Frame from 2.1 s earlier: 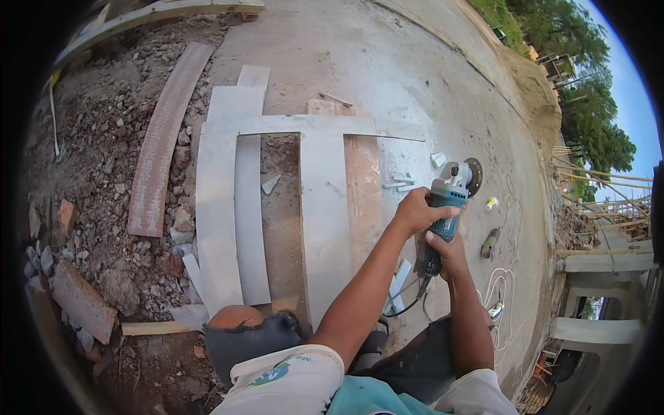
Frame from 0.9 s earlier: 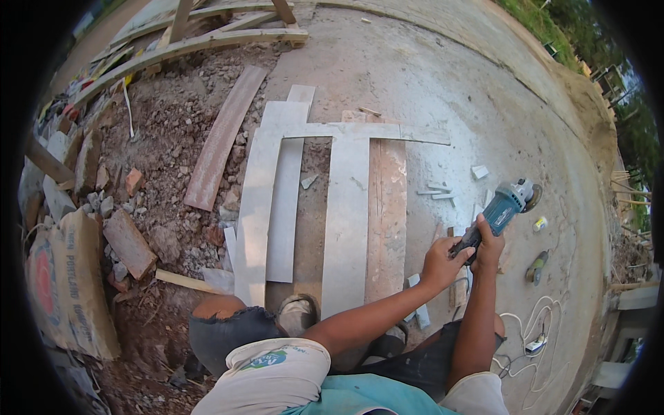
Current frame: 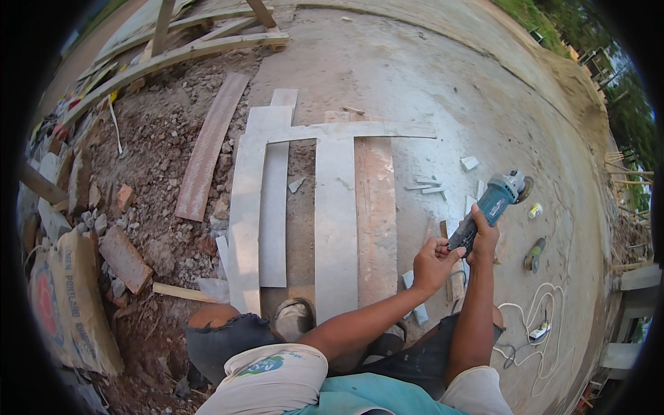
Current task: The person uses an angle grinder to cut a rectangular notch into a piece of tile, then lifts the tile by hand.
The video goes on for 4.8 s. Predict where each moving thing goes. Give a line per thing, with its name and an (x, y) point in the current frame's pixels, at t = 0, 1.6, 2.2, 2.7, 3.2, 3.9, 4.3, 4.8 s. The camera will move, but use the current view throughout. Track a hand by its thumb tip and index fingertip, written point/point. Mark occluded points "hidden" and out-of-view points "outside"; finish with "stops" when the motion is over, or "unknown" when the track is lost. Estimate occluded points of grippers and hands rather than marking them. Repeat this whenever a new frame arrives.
teal angle grinder: (491, 206) (445, 185) (372, 146) (365, 141) (368, 142) stops
notched light gray tile: (335, 185) (329, 184) (321, 189) stops
left hand: (463, 250)/(449, 244) (244, 192)/(226, 196) stops
right hand: (476, 206)/(475, 213) (428, 195)/(434, 199) (356, 156)/(365, 162) (349, 152)/(360, 160) (352, 152)/(362, 159) (352, 152)/(362, 159) (353, 154)/(364, 162) (353, 158)/(364, 164)

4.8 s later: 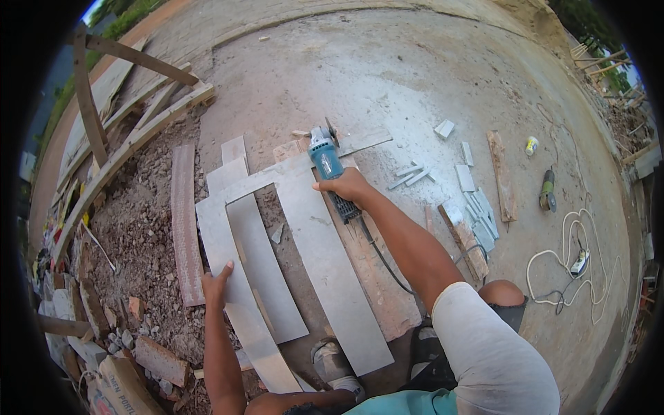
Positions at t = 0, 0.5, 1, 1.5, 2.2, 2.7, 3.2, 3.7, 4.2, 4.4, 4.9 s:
teal angle grinder: (329, 167) (330, 168) (331, 169) (333, 171) (336, 176) (336, 179) (329, 164) stops
right hand: (317, 188)/(333, 186) (319, 191)/(336, 189) (320, 192)/(336, 190) (323, 195)/(336, 193) (326, 200)/(340, 194) (326, 205)/(341, 199) (318, 187)/(333, 185) stops

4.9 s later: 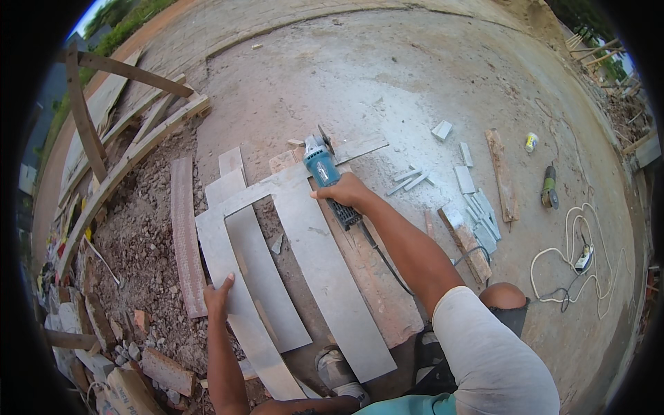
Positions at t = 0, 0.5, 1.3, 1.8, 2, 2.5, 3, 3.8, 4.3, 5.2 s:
teal angle grinder: (326, 174) (327, 176) (329, 179) (330, 180) stops

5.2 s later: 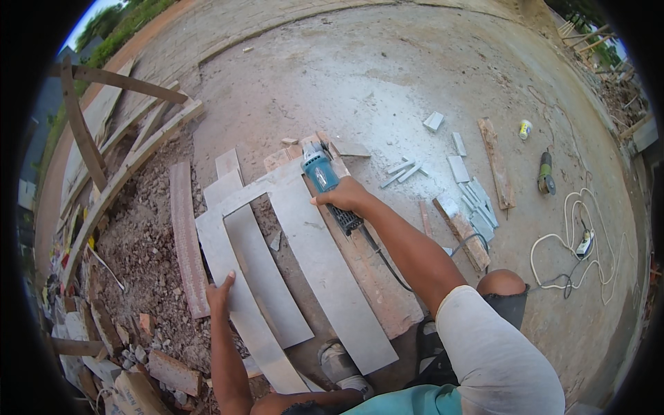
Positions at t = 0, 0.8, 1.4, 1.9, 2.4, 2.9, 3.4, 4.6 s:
teal angle grinder: (325, 179) (426, 158) (426, 149) (459, 149) (539, 163) (524, 254) (510, 245) (514, 241)
notched light gray tile: (303, 226) (308, 223) (305, 228) (305, 228) (305, 228) (305, 228) (305, 228) (316, 220)
left hand: (231, 275)/(223, 282) (245, 277)/(235, 289) (395, 237)/(369, 212) (457, 216)/(439, 197) (261, 279)/(239, 260) (252, 291)/(239, 276) (252, 300)/(240, 286) (251, 293)/(243, 300)
right hand: (316, 203)/(336, 195) (417, 174)/(425, 178) (413, 159)/(416, 171) (447, 144)/(441, 157) (523, 166)/(526, 172) (509, 260)/(520, 266) (496, 256)/(515, 259) (509, 260)/(512, 264)

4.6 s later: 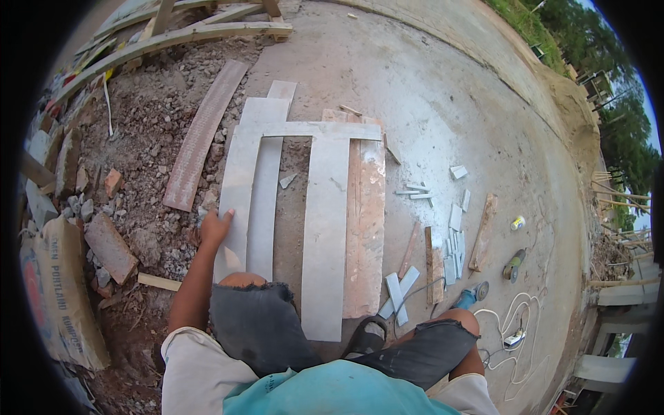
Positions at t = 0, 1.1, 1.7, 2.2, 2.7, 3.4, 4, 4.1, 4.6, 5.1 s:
notched light gray tile: (328, 185) (333, 185) (342, 155) (417, 87) (363, 160) (355, 162) (358, 162) (367, 166) (365, 159) (380, 156)
left hand: (232, 212)/(218, 214) (216, 197)/(223, 205) (193, 166)/(205, 169) (272, 152)/(279, 162) (295, 249)/(303, 265) (236, 162)/(234, 165) (246, 170)/(250, 175) (247, 175)/(251, 179) (267, 212)/(270, 205) (301, 217)/(301, 206)
right hand: (454, 311)/(454, 317) (345, 267)/(351, 277) (356, 240)/(347, 254) (476, 125)/(466, 156) (419, 167)/(423, 191) (406, 202)/(409, 207) (392, 294)/(380, 303) (397, 295)/(386, 306) (431, 269)/(417, 272) (439, 255)/(430, 256)

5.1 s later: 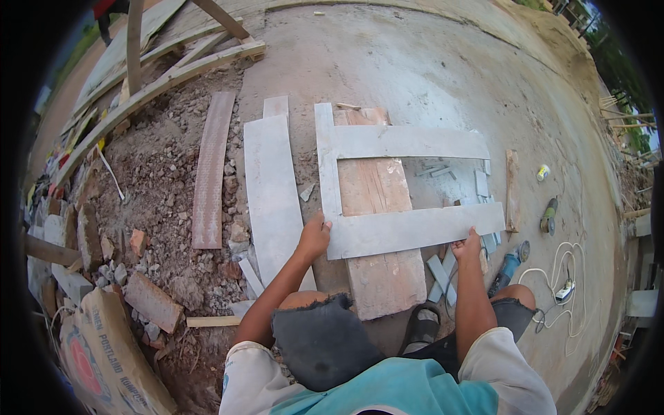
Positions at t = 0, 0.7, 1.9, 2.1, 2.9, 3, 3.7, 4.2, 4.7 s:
teal angle grinder: (508, 267) (508, 267) (506, 266) (505, 265) (504, 208) (487, 200) (453, 210) (455, 214) (487, 184)
left hand: (328, 224)/(326, 213) (345, 229)/(327, 203) (341, 229)/(319, 198) (342, 220)/(321, 198) (492, 212)/(469, 205) (490, 195)/(474, 190) (466, 204)/(449, 195) (463, 205)/(448, 197) (453, 221)/(442, 221)
right hand: (473, 225)/(464, 227) (521, 181)/(519, 189) (492, 273)/(506, 279) (489, 271)/(504, 280) (501, 238)/(503, 222) (486, 229)/(487, 213) (433, 234)/(438, 219) (435, 233)/(437, 220) (465, 184)/(468, 187)

